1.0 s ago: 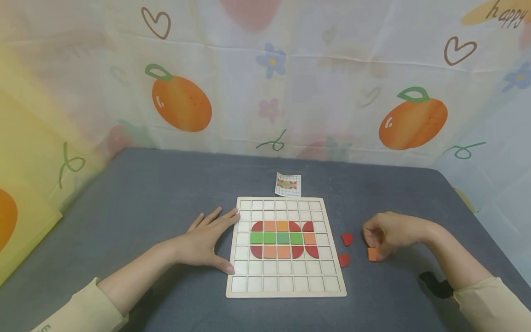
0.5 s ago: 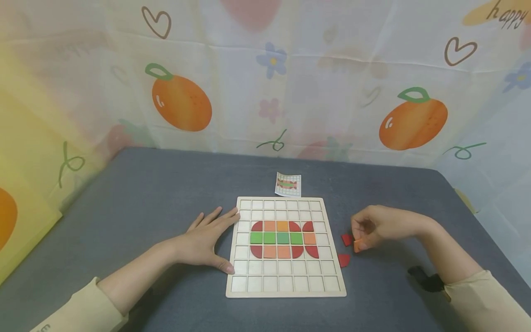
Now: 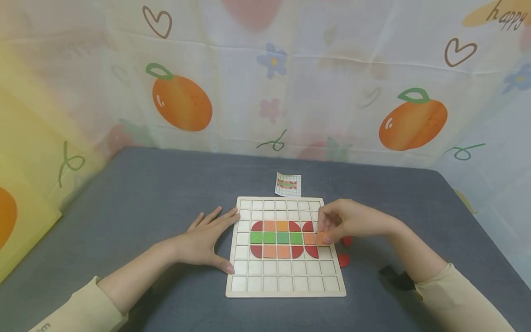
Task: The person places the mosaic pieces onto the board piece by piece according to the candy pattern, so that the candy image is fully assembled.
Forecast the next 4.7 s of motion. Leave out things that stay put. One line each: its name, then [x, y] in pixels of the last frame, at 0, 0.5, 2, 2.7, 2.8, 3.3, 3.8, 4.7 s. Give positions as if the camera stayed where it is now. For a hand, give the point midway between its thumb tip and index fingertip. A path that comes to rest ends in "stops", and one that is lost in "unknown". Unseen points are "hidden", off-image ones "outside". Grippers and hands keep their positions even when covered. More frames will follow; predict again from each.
orange square mosaic tile: [323, 239] [270, 230] [241, 238] stops
red quarter-circle mosaic tile: [348, 242] [348, 242] [348, 242] [348, 242] [348, 242] [348, 242] [347, 239] [322, 214]
right hand: [317, 239] [263, 230] [237, 233] [282, 214] [294, 213] [340, 233] [343, 241] [313, 216]

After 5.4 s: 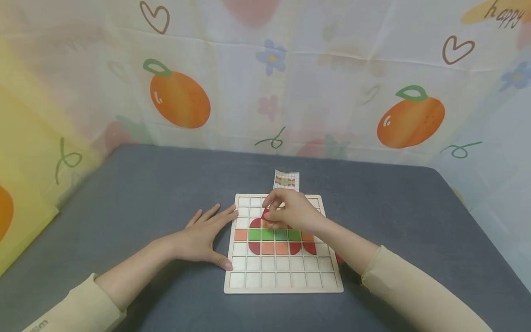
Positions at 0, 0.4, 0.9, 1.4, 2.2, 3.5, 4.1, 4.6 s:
red quarter-circle mosaic tile: [266, 214] [244, 208] [235, 220] [241, 224] stops
red quarter-circle mosaic tile: [339, 259] [339, 259] [339, 259] [339, 259] [339, 259] [339, 259] [342, 256] [338, 244]
right hand: [259, 212] [240, 207] [230, 218] [235, 219] [236, 218] [335, 255] [338, 255] [334, 244]

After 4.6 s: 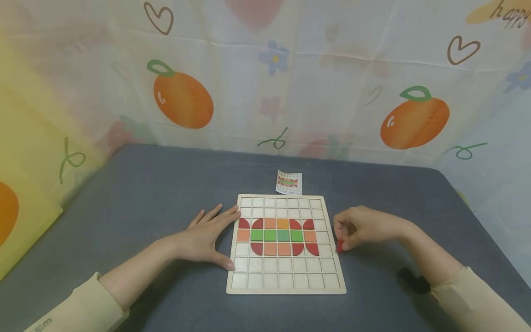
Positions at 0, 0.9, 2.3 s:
red quarter-circle mosaic tile: [340, 245] [271, 231] hidden
right hand: [336, 245] [264, 230] unknown

